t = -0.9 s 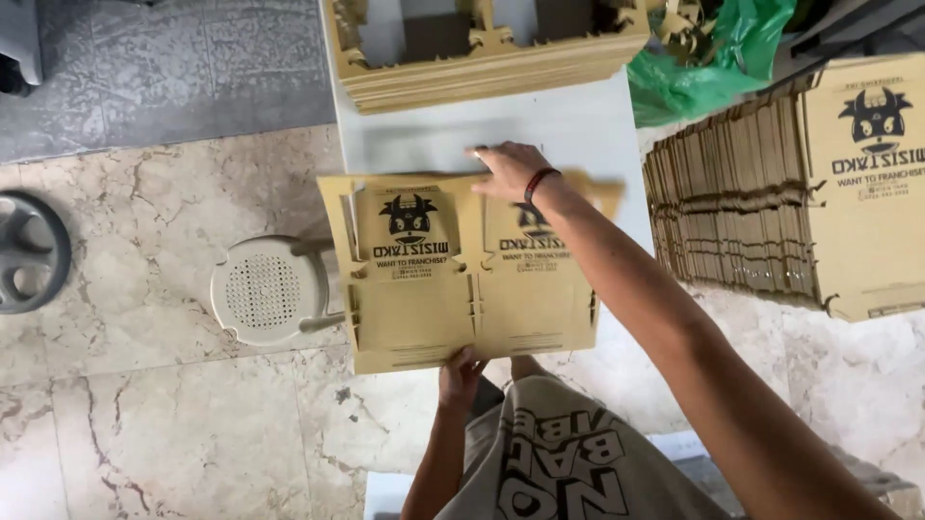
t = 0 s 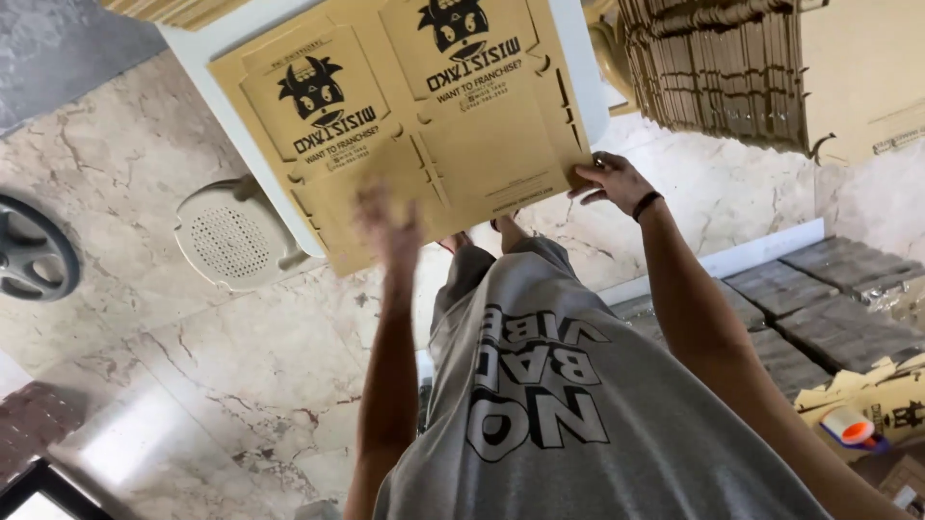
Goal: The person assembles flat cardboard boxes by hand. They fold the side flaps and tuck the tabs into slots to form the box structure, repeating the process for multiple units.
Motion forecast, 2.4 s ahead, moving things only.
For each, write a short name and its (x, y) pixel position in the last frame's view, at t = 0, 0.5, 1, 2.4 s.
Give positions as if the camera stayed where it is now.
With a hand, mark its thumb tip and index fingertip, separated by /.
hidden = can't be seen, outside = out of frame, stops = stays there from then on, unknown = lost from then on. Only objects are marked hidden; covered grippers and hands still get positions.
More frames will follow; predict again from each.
flat printed cardboard sheet: (412, 123) (416, 115) (409, 104) (410, 91)
left hand: (413, 198)/(382, 176) (576, 145)/(529, 77) (573, 146)/(526, 74) (543, 140)/(577, 86)
right hand: (575, 168)/(578, 162) (576, 164)/(586, 172) (576, 161)/(584, 178) (576, 142)/(578, 162)

